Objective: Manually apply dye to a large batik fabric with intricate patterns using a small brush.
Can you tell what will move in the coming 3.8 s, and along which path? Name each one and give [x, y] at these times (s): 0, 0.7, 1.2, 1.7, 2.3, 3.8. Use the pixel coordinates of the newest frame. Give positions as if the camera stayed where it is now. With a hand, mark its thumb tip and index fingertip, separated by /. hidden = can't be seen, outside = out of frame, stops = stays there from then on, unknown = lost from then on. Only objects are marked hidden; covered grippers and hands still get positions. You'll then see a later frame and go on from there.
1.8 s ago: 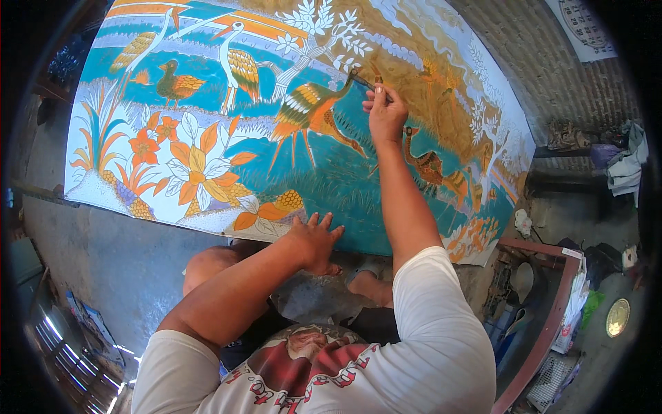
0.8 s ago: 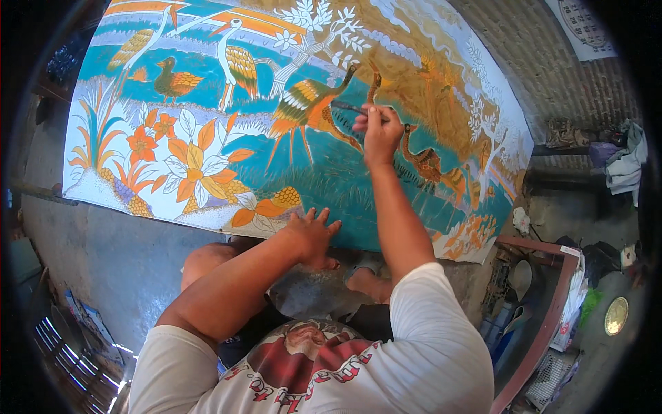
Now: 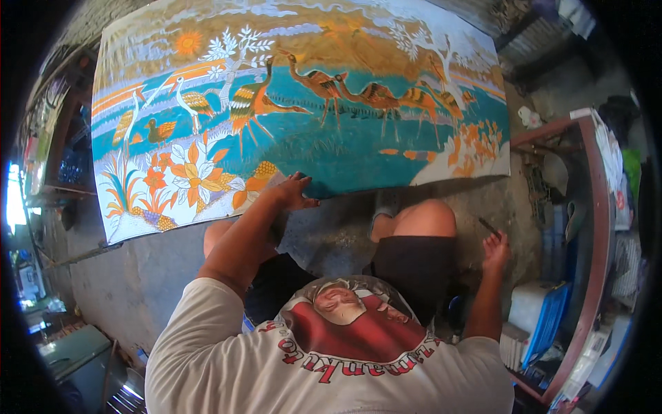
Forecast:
small dark dye brush: [489, 228] hidden hidden [448, 81] [288, 71] [275, 85]
left hand: [317, 206]/[308, 178] [275, 227]/[270, 223] [301, 228]/[299, 220] [322, 215]/[308, 211] [330, 217]/[320, 210] [331, 221]/[317, 216]
right hand: [504, 234]/[497, 230] [443, 308]/[444, 304] [506, 314]/[503, 310] [479, 103]/[465, 89] [301, 69]/[298, 67] [280, 87]/[280, 85]

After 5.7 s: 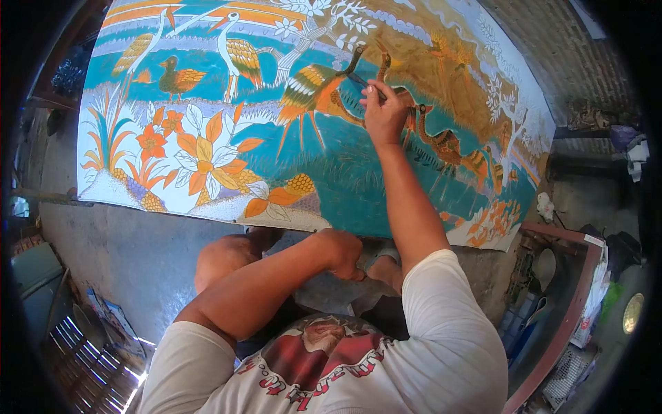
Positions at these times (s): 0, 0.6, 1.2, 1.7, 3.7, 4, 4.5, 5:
small dark dye brush: [362, 83] [351, 92] [351, 91] [358, 118] hidden [523, 343] [438, 113] [350, 85]
left hand: [360, 281]/[340, 264] [362, 281]/[340, 264] [361, 280]/[339, 265] [359, 267]/[340, 251] [296, 275]/[295, 267] [314, 253]/[292, 242] [348, 270]/[324, 256] [352, 281]/[330, 265]
right hand: [370, 87]/[368, 82] [363, 96]/[361, 91] [360, 96]/[358, 93] [387, 128]/[381, 119] [447, 380]/[446, 379] [520, 349]/[519, 346] [471, 136]/[460, 123] [373, 91]/[366, 86]

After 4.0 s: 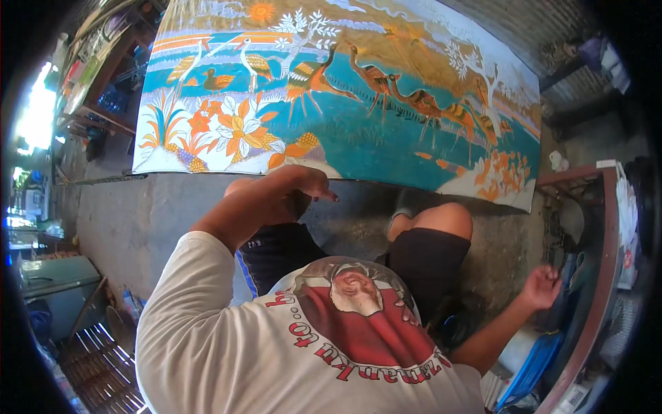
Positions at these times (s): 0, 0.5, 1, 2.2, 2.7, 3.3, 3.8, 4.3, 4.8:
small dark dye brush: [559, 272] [390, 65] [340, 73] [334, 65] [334, 65] [334, 65] [335, 65] [341, 70] [340, 70]
left hand: [331, 201]/[314, 199] [358, 202]/[339, 199] [359, 203]/[343, 200] stops
right hand: [557, 281]/[555, 276] [416, 70]/[406, 66] [355, 73]/[351, 72] [344, 67]/[342, 64] [344, 68]/[342, 64] [346, 69]/[343, 65] [346, 68]/[343, 65] [350, 70]/[347, 68] [351, 70]/[349, 69]

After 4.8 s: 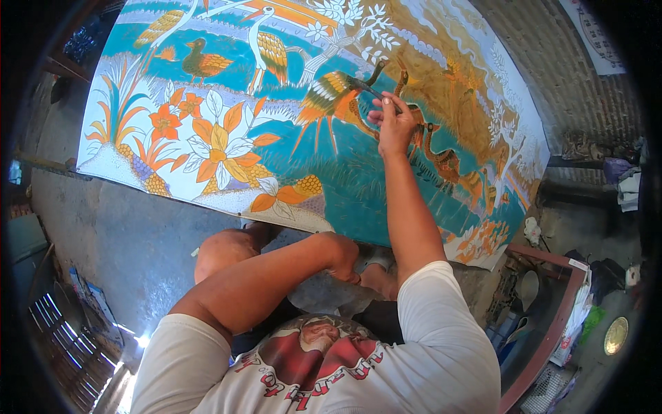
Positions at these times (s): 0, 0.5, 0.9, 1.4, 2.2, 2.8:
small dark dye brush: [372, 92] [380, 96] [370, 94] [370, 92] [455, 207] hidden
left hand: [357, 284]/[335, 267] [357, 284]/[333, 269] [357, 284]/[333, 268] [356, 283]/[334, 266] [354, 258]/[331, 245] [292, 228]/[286, 221]
right hand: [387, 100]/[383, 95] [395, 104]/[392, 99] [388, 102]/[384, 98] [389, 100]/[385, 96] [477, 227]/[469, 217] [415, 363]/[413, 357]

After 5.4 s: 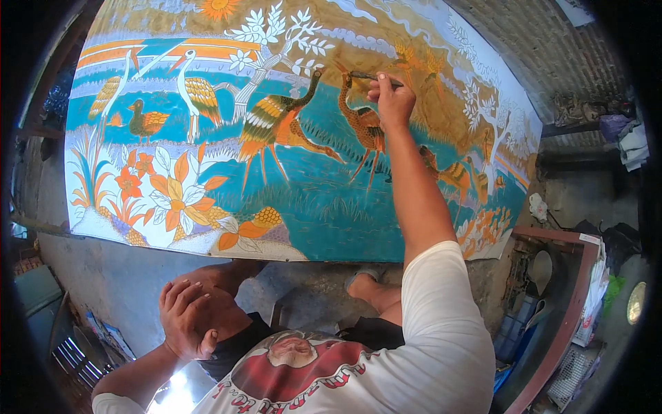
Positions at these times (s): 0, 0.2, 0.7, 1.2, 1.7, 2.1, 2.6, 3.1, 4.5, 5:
small dark dye brush: [368, 77] [368, 78] [370, 82] [378, 82] [371, 86] [382, 79] [380, 90] [464, 212] hidden [521, 318]
left hand: [218, 332]/[205, 300] [218, 333]/[206, 300] [220, 333]/[207, 299] [221, 332]/[208, 300] [222, 333]/[208, 300] [222, 333]/[208, 300] [224, 333]/[210, 300] [215, 304]/[208, 282] [234, 268]/[217, 257] [308, 311]/[290, 300]
right hand: [381, 74]/[379, 75] [382, 76]/[379, 76] [383, 80]/[380, 80] [387, 81]/[385, 82] [385, 83]/[382, 83] [386, 80]/[384, 80] [390, 90]/[390, 88] [480, 223]/[474, 216] [428, 393]/[428, 386] [522, 333]/[521, 325]

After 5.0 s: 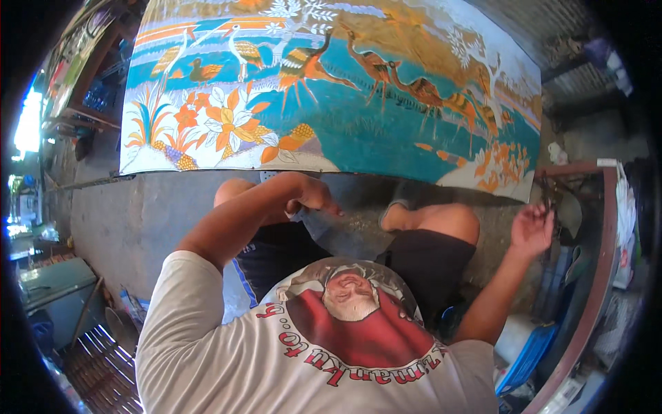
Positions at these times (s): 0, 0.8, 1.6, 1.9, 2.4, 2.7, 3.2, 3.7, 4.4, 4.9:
small dark dye brush: [545, 197] [327, 72] [323, 78] [323, 80] [321, 75] [314, 74] [310, 74] [309, 71] [309, 58] [311, 60]
left hand: [339, 215]/[322, 215] [354, 211]/[338, 203] [357, 214]/[339, 205] [357, 213]/[338, 206] [357, 209]/[343, 199] [346, 178]/[334, 151] [336, 165]/[317, 140] stops
right hand: [552, 215]/[548, 204] [340, 75]/[337, 73] [335, 80]/[332, 77] [336, 82]/[332, 80] [331, 73]/[329, 73] [319, 69]/[321, 70] [311, 67]/[315, 68] [310, 62]/[315, 63] [311, 51]/[315, 52] [312, 49]/[316, 51]

